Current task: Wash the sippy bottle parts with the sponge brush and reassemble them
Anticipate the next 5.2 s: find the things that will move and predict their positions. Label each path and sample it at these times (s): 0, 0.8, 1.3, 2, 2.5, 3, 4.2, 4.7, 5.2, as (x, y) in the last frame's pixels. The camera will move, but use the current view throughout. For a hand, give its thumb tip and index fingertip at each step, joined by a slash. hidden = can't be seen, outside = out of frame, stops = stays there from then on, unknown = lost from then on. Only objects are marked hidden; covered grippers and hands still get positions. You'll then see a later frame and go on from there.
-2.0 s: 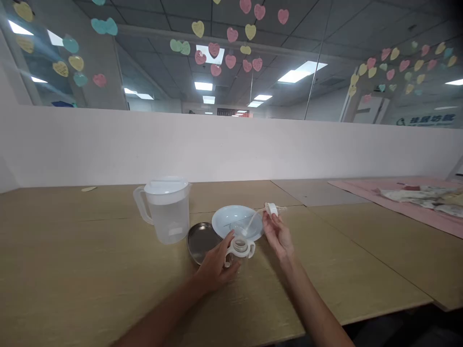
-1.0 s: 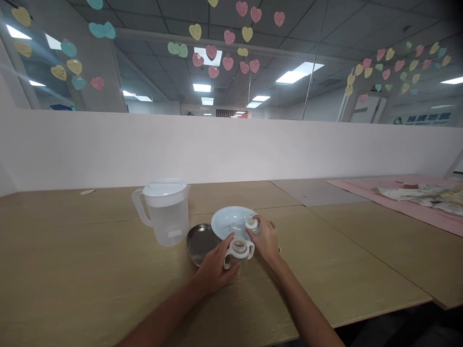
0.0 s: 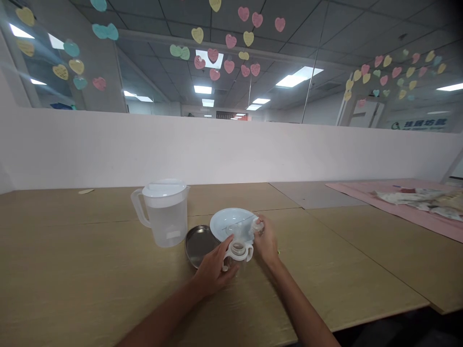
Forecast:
translucent plastic pitcher with lid: (166, 214) (166, 214) (173, 211) (183, 206) (191, 209) hidden (192, 208) hidden hidden
white screw collar: (258, 226) (249, 234) (248, 234) (242, 237) stops
left hand: (235, 266)/(233, 237) (205, 233)/(186, 214) unknown
right hand: (254, 228)/(253, 222) (246, 232)/(246, 229) (248, 236)/(245, 224) (247, 240)/(245, 248) (247, 239)/(248, 250) stops

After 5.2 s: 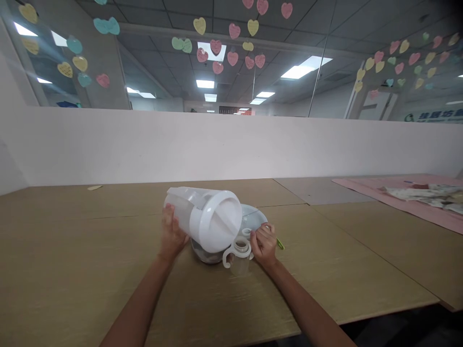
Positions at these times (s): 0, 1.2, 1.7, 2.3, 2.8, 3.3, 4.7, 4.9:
translucent plastic pitcher with lid: hidden (176, 202) (175, 204) (186, 198) (174, 204) stops
yellow sponge brush with green handle: (277, 241) (277, 241) (277, 241) (277, 241) (273, 209) hidden (278, 212) (278, 210)
right hand: (253, 233)/(255, 245) (253, 232)/(255, 244) (262, 228)/(259, 240) (272, 224)/(270, 227) (272, 220)/(270, 225) unknown

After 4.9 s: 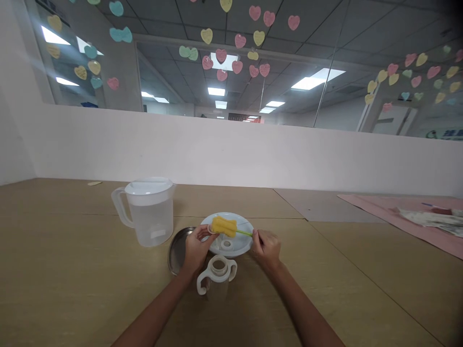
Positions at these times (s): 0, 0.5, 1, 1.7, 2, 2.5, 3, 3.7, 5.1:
yellow sponge brush with green handle: (236, 231) (236, 231) (238, 225) (227, 234) (225, 235) (228, 233) (232, 225) (238, 221) (233, 226)
clear silicone nipple: (211, 230) (207, 226) (207, 221) (206, 221) (202, 222) (196, 220) (181, 214) hidden hidden
left hand: (217, 234)/(214, 230) (212, 227)/(211, 227) (207, 227)/(201, 220) (206, 226)/(206, 224) (201, 225)/(204, 225) (199, 224)/(200, 224) (186, 218)/(183, 219) (192, 234)/(192, 240) (224, 241)/(219, 221)
right hand: (255, 233)/(257, 245) (255, 232)/(256, 244) (257, 229)/(256, 230) (244, 238)/(245, 237) (239, 241)/(242, 240) (242, 236)/(247, 241) (250, 230)/(251, 236) (259, 228)/(257, 231) (257, 230)/(256, 232)

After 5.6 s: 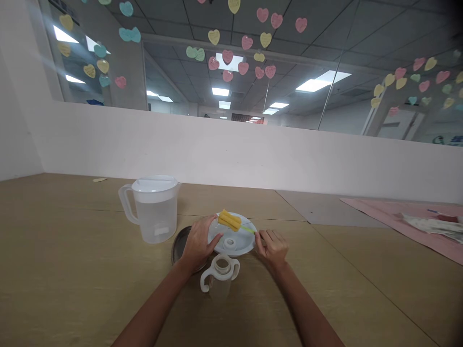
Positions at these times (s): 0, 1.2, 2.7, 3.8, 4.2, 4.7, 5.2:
thin straw with white weight: hidden hidden hidden (215, 229) (214, 230) (188, 254) (189, 254)
clear plastic bottle cap: (218, 228) (224, 227) (188, 233) stops
left hand: (219, 234)/(216, 217) (219, 240)/(228, 229) (221, 242)/(221, 246) (217, 229)/(218, 226) (211, 225)/(214, 238) (193, 232)/(191, 238) (195, 232)/(187, 235)

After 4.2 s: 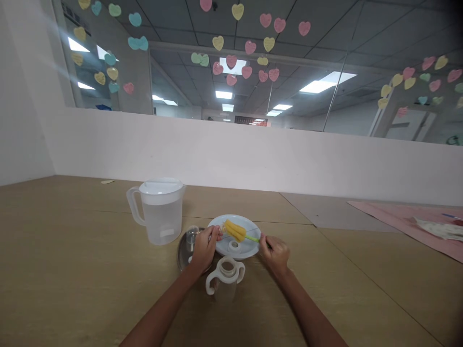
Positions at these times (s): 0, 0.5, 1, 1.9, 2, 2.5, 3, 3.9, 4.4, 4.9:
white screw collar: (234, 246) (234, 246) (234, 246) (230, 246) (229, 246) (228, 244) (227, 227) hidden hidden hidden
thin straw with white weight: (220, 232) (194, 255) (194, 256) (196, 250) stops
left hand: (216, 227)/(219, 240) (199, 234)/(197, 239) (200, 234)/(192, 237) (233, 247)/(229, 250) (233, 248)/(228, 247) (232, 248)/(231, 243) (224, 231)/(220, 220) (202, 237)/(204, 236) (198, 235)/(201, 236) (211, 240)/(211, 244)

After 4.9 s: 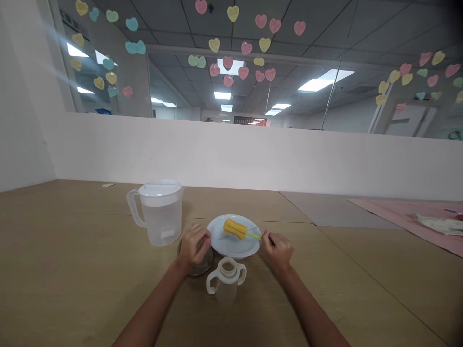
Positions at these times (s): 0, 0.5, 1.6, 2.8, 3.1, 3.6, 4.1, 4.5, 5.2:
clear sippy bottle with white handles: (226, 280) (246, 283) (208, 228) (203, 226) (218, 239) (247, 273) (243, 274) stops
yellow sponge brush with green handle: (247, 232) (249, 230) (254, 226) (261, 221) (261, 230) (261, 247) stops
left hand: (210, 241)/(211, 244) (247, 276)/(253, 266) (218, 231)/(214, 217) (212, 228)/(207, 213) (228, 246)/(206, 220) (257, 286)/(250, 258) (247, 284)/(245, 252) (201, 235)/(203, 237) (198, 241)/(202, 239)
right hand: (267, 233)/(268, 244) (269, 231)/(269, 242) (270, 230)/(269, 242) (279, 228)/(276, 235) (271, 234)/(271, 239) (262, 243)/(262, 249) (263, 243)/(265, 250) (259, 222)/(259, 230) (253, 225)/(252, 222)

